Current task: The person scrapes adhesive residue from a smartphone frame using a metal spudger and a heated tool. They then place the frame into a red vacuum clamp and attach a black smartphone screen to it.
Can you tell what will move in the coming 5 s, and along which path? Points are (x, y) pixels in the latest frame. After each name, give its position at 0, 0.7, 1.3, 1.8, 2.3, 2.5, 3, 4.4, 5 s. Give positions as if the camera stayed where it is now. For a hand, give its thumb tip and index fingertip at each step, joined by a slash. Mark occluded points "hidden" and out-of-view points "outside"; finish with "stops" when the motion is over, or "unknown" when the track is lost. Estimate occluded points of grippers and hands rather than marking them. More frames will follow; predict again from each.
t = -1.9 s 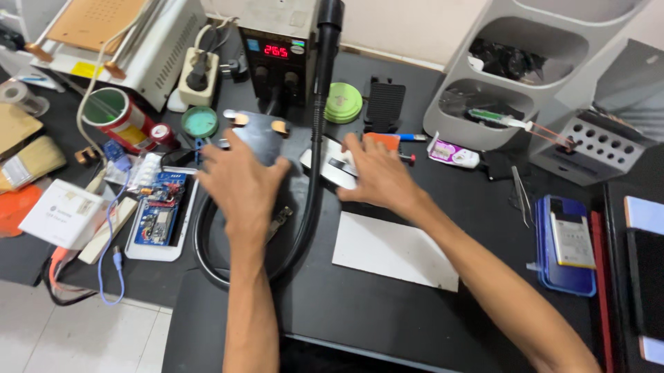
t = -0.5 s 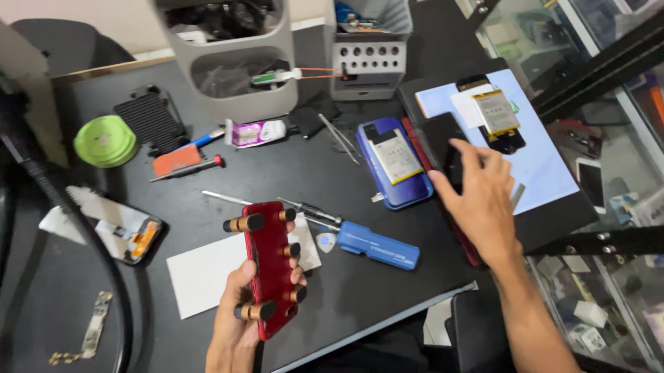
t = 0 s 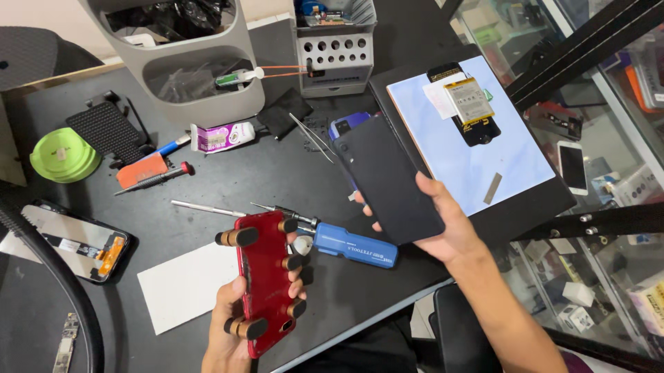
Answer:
red smartphone: (266, 282) (250, 279) (254, 283) (251, 285) (261, 282) (261, 281) (253, 277) (239, 195) (233, 190)
black smartphone: (388, 180) (416, 134) (426, 136) stops
yellow-edged battery with paper and black backing: (465, 104) (465, 104) (469, 90) (426, 117) (363, 163) (378, 141) (464, 105) stops
black and tan screw clamp: (237, 237) (220, 233) (225, 237) (219, 243) (232, 238) (232, 237) (216, 233) (265, 198) (311, 157)
black and tan screw clamp: (288, 225) (269, 225) (272, 228) (265, 230) (275, 227) (272, 227) (254, 224) (188, 183) (175, 178)
black and tan screw clamp: (246, 327) (231, 323) (236, 327) (231, 331) (243, 327) (243, 327) (240, 322) hidden hidden
black and tan screw clamp: (293, 263) (276, 260) (277, 262) (273, 264) (282, 262) (282, 262) (274, 256) (207, 198) (191, 194)
black and tan screw clamp: (297, 308) (282, 305) (283, 307) (279, 309) (287, 307) (288, 306) (286, 301) hidden hidden
left hand: (241, 278)/(290, 248) (225, 273)/(274, 238) (234, 275)/(275, 246) (226, 281)/(269, 244) (239, 276)/(277, 257) (238, 277)/(275, 254) (225, 273)/(269, 244) (260, 227)/(206, 176) (245, 223)/(191, 168)
right hand: (423, 175)/(372, 171) (400, 155)/(424, 114) (468, 98)/(485, 82) (433, 123)/(444, 96) (371, 169)/(372, 141) (396, 148)/(395, 122) (459, 123)/(498, 77) (266, 198)/(276, 193) (307, 152)/(309, 147)

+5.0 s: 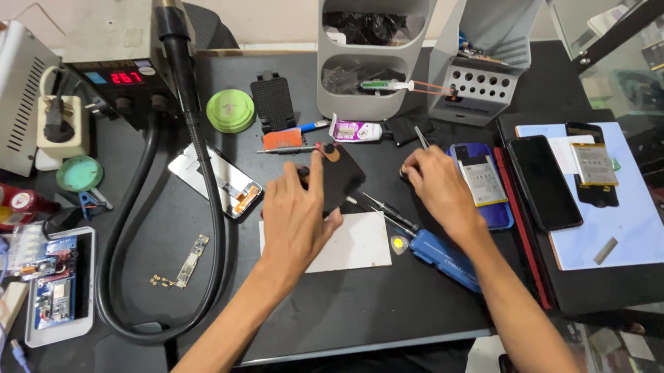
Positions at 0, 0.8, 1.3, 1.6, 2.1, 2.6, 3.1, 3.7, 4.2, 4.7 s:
red smartphone: (337, 180) (354, 221) (349, 257) (348, 204) (331, 175) (313, 172) (335, 186) (326, 180) stops
black and tan screw clamp: (330, 152) (372, 190) (396, 155) (367, 171) stops
black and tan screw clamp: hidden hidden hidden hidden (365, 199) (355, 187) (362, 193) (359, 196) (361, 193) (367, 198)
black and tan screw clamp: (303, 173) (332, 207) (349, 227) (333, 209) (306, 178) (290, 176) (323, 195) (312, 191) (312, 186) (308, 186)
black and tan screw clamp: hidden hidden hidden hidden (318, 218) (312, 220) (338, 232) (332, 228) stops
left hand: (335, 212)/(313, 151) (345, 252)/(349, 193) (340, 291)/(358, 231) (350, 244)/(346, 175) (324, 175)/(308, 158) (328, 181)/(325, 165) (349, 199)/(344, 185) (342, 192)/(339, 178) stops
right hand: (404, 167)/(406, 163) (365, 196)/(372, 181) (398, 161)/(398, 153) (393, 159)/(386, 136) (341, 209)/(335, 169) (355, 195)/(378, 187) (366, 206)/(382, 190) (367, 191)/(383, 195) (369, 214)/(379, 179) (374, 201)/(375, 191)

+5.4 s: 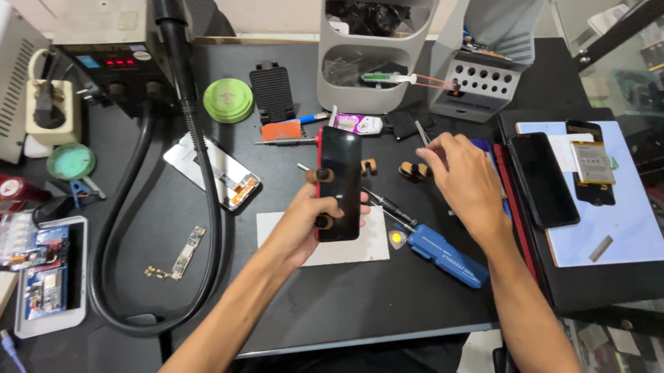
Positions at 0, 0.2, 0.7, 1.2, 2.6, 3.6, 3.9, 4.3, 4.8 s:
red smartphone: (339, 183) (348, 192) (357, 195) (361, 191) (324, 162) (292, 213) (285, 202) (278, 196) (270, 231)
black and tan screw clamp: (321, 175) (335, 186) (349, 197) (350, 198) (397, 138) (385, 153) stops
black and tan screw clamp: (324, 221) hidden hidden hidden (304, 199) (338, 221) (336, 214) (334, 212) (328, 232)
left hand: (337, 212)/(352, 184) (351, 225)/(352, 190) (365, 226)/(364, 200) (368, 226)/(368, 199) (323, 185)/(343, 160) (326, 200)/(306, 172) (323, 190)/(298, 161) (320, 189)/(300, 160) (316, 222)/(287, 192)
right hand: (421, 150)/(432, 151) (368, 187)/(382, 192) (367, 196)/(376, 200) (360, 205)/(372, 195) (397, 132)/(402, 123) (337, 246)/(348, 223) (341, 227)/(343, 210) (332, 228)/(338, 209) (328, 247)/(331, 233)

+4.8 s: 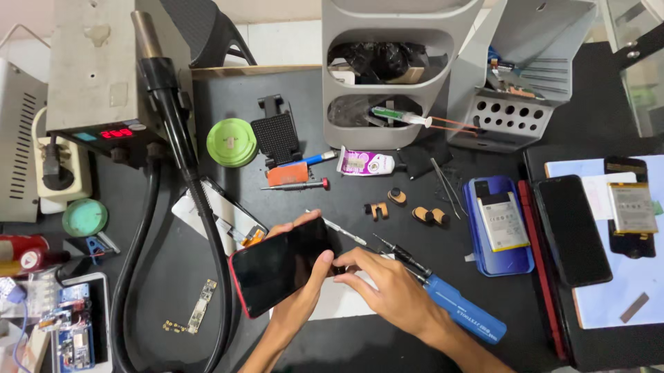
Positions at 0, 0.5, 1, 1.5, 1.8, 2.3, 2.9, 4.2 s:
red smartphone: (282, 266) (286, 240) (308, 163) (338, 204) (340, 215) (292, 215) (332, 223) (231, 264)
black and tan screw clamp: (339, 269) (343, 251) (365, 246) (376, 174) (371, 184) stops
blue-handled electric scraper tool: (463, 309) (463, 309) (463, 309) (463, 309) (463, 309) (433, 277) (476, 286) (494, 320)
left hand: (327, 254)/(298, 224) (330, 229)/(302, 198) (335, 169)/(328, 144) (324, 186)/(364, 193) (326, 180)/(362, 201) (282, 188)/(319, 214) (330, 202)/(344, 186) (241, 243)/(237, 233)
right hand: (341, 280)/(343, 263) (335, 260)/(352, 245) (373, 243)/(367, 237) (387, 176)/(378, 161) (394, 235)/(382, 220) (404, 259)/(405, 236) (461, 292)/(485, 260) (428, 216)/(464, 171)

